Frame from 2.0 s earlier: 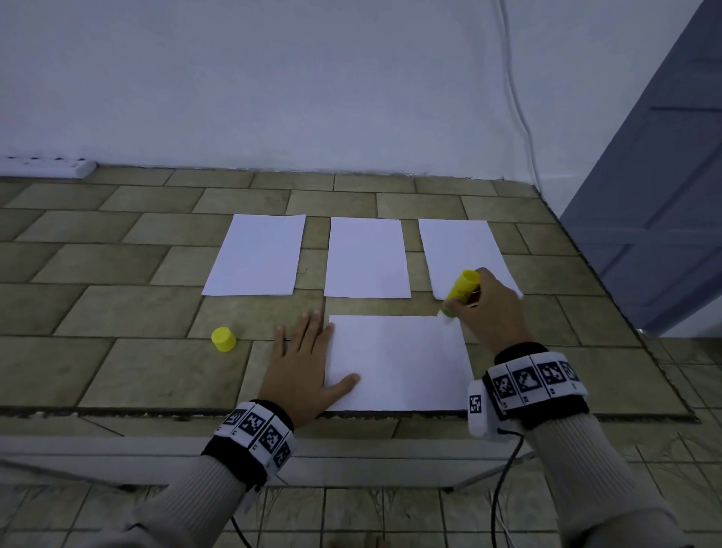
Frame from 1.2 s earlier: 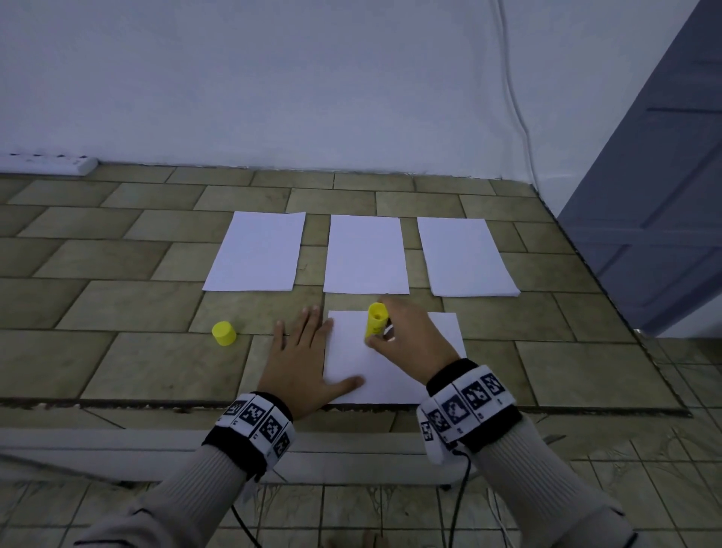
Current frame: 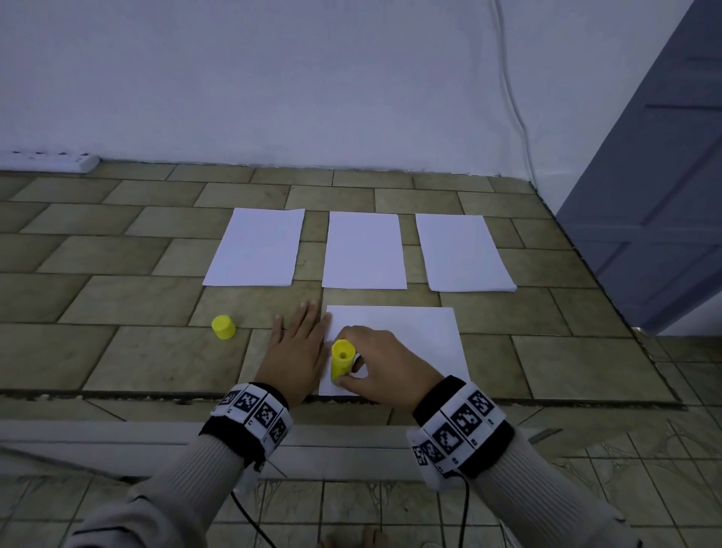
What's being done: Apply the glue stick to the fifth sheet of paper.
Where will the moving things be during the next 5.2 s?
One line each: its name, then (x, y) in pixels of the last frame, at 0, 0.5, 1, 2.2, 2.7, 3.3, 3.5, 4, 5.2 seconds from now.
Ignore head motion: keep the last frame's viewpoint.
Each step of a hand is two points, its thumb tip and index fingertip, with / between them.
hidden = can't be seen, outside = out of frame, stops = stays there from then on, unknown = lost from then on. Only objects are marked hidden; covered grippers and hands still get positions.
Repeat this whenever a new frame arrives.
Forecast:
yellow glue stick: (342, 359) (460, 357) (425, 348) (369, 303) (397, 347) (393, 284) (427, 311) (466, 348) (496, 307)
left hand: (338, 341)/(328, 318) (329, 341)/(327, 312) (329, 341)/(327, 311) (340, 342)/(330, 308) (359, 365)/(328, 311) stops
right hand: (333, 375)/(335, 351) (446, 374)/(453, 364) (409, 366)/(416, 357) (367, 328)/(371, 315) (391, 370)/(393, 362) (390, 307)/(395, 294) (421, 333)/(426, 322) (459, 370)/(458, 352) (490, 315)/(498, 301)

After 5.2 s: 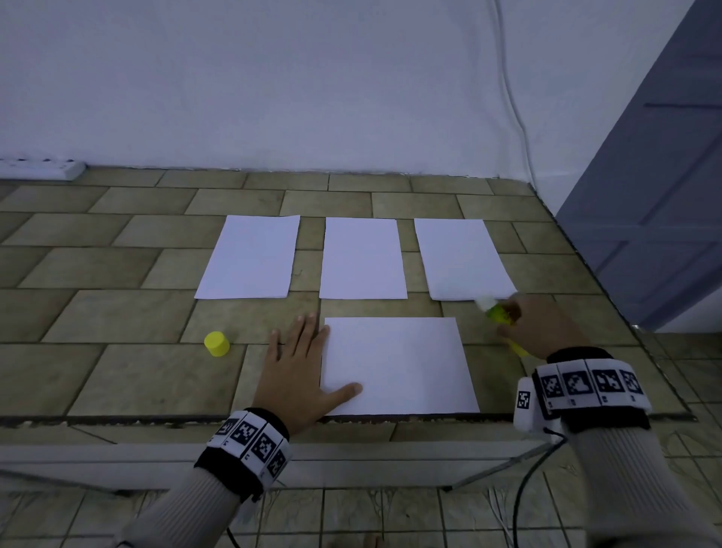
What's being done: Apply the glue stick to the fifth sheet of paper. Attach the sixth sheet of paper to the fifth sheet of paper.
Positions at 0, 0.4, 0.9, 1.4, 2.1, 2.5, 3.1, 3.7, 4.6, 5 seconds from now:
yellow glue stick: (502, 320) (535, 301) stops
white paper sheet: (461, 259) (461, 259) (461, 259) (461, 259) (461, 256) (405, 255) (387, 320) (394, 343) (392, 354) (391, 355)
left hand: (359, 383)/(324, 323) (355, 376)/(324, 322) (351, 372)/(322, 323) (351, 370)/(322, 321) (350, 370)/(318, 318) (317, 298)/(313, 287) (330, 324)/(316, 294) (335, 342)/(336, 330) (335, 357)/(337, 339) (334, 357)/(336, 339)
right hand: (494, 325)/(502, 311) (521, 308)/(542, 298) (445, 297)/(448, 289) (436, 292)/(467, 285) (443, 286)/(464, 279) (432, 294)/(433, 266) (451, 347)/(441, 299) (455, 351)/(450, 331) (454, 373)/(446, 346) (452, 374)/(446, 348)

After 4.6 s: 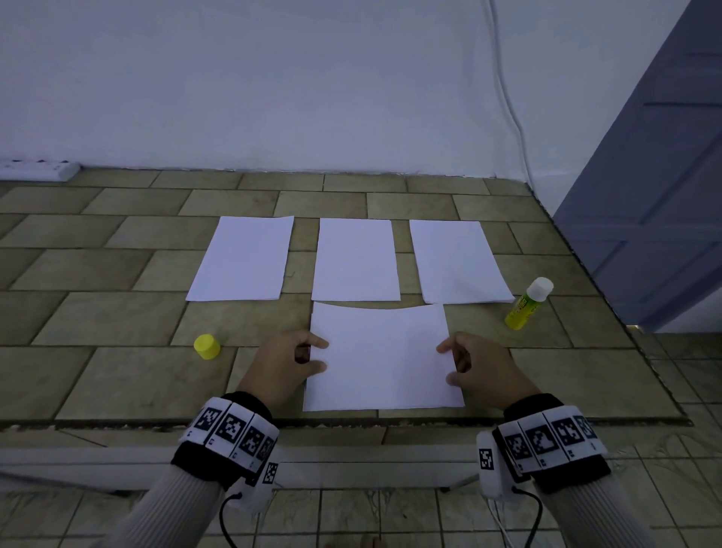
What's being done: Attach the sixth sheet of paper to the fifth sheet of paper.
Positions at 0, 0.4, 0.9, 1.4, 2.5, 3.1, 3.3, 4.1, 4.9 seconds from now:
white paper sheet: (381, 358) (381, 358) (380, 358) (380, 359) (381, 362) (381, 362) (381, 362) (390, 370) (392, 277)
left hand: (326, 360)/(328, 342) (325, 360)/(326, 342) (323, 362)/(325, 343) (323, 365)/(320, 338) (344, 354)/(318, 318) (344, 353)/(319, 323) (344, 354)/(318, 320) (358, 373)/(318, 316) (353, 364)/(314, 313)
right hand: (446, 376)/(438, 348) (444, 377)/(438, 350) (444, 378)/(437, 352) (444, 374)/(434, 349) (421, 352)/(437, 315) (377, 360)/(386, 319) (440, 350)/(451, 315) (415, 339)/(417, 316) (451, 265)/(443, 257)

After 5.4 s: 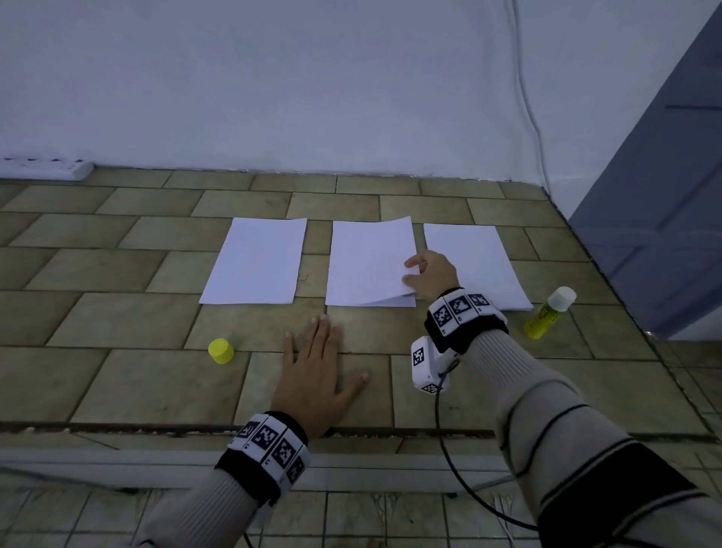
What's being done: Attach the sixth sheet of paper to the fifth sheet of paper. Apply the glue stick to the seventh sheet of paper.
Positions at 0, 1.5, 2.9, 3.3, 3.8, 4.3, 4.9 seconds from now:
yellow glue stick: (548, 313) (548, 313) (529, 316) (501, 312) (403, 304) (360, 302) (369, 303)
white paper sheet: (257, 261) (260, 257) (405, 366) (408, 373) stops
left hand: (367, 370)/(335, 321) (293, 260)/(258, 247) (353, 402)/(378, 359) (356, 371)/(349, 331) (357, 388)/(337, 334) stops
right hand: (407, 276)/(406, 263) (548, 260)/(606, 241) (517, 323)/(530, 305) (488, 310)/(502, 291) (390, 304)/(407, 284) (353, 313)/(360, 302) (364, 313)/(371, 297)

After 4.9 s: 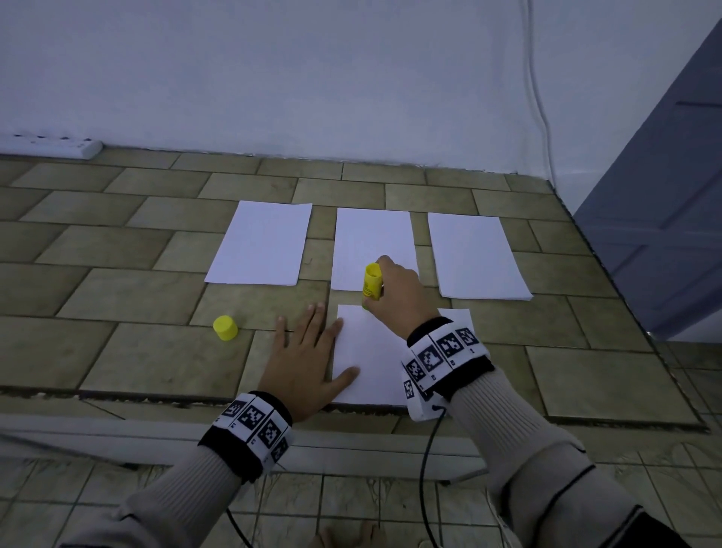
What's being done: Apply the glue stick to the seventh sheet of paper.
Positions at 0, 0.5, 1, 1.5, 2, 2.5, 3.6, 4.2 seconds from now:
yellow glue stick: (372, 282) (464, 289) (433, 286) (347, 317) (423, 317) (477, 319) (429, 356) (505, 369)
left hand: (357, 364)/(338, 320) (358, 363)/(337, 323) (357, 362)/(339, 317) (363, 369)/(343, 315) (360, 367)/(337, 315) (360, 366)/(336, 316) (370, 393)/(336, 313) (370, 392)/(337, 313)
right hand: (366, 296)/(374, 280) (457, 302)/(468, 290) (420, 300)/(433, 297) (336, 331)/(341, 311) (415, 318)/(424, 327) (465, 328)/(478, 330) (414, 370)/(421, 362) (488, 382)/(498, 375)

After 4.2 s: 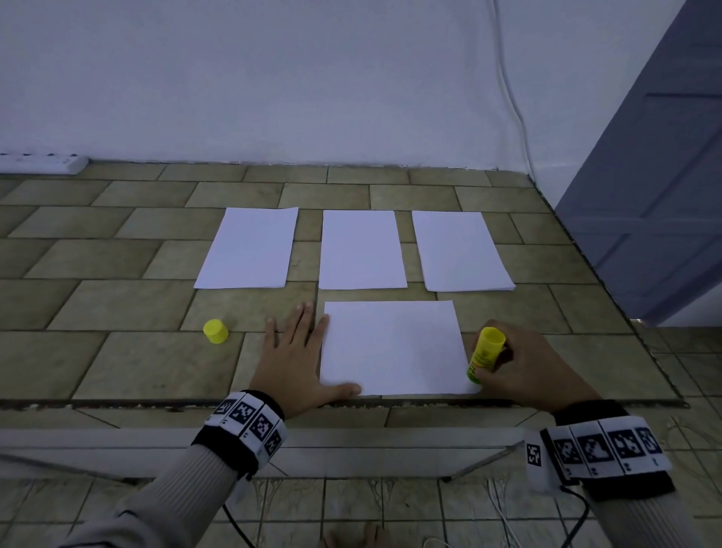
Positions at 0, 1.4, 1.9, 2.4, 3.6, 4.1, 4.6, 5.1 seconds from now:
yellow glue stick: (485, 354) (338, 286) (398, 352) (393, 315) (461, 325) (454, 282) (495, 311) (526, 292)
left hand: (359, 385)/(325, 312) (360, 387)/(325, 314) (357, 377)/(324, 311) (357, 379)/(324, 312) (358, 379)/(324, 313) (359, 379)/(323, 313) (357, 377)/(324, 313) (351, 371)/(317, 311)
right hand: (472, 369)/(481, 361) (336, 301)/(341, 286) (390, 365)/(389, 351) (391, 328)/(392, 322) (451, 339)/(449, 326) (446, 293)/(453, 274) (485, 315)/(493, 301) (511, 300)/(536, 283)

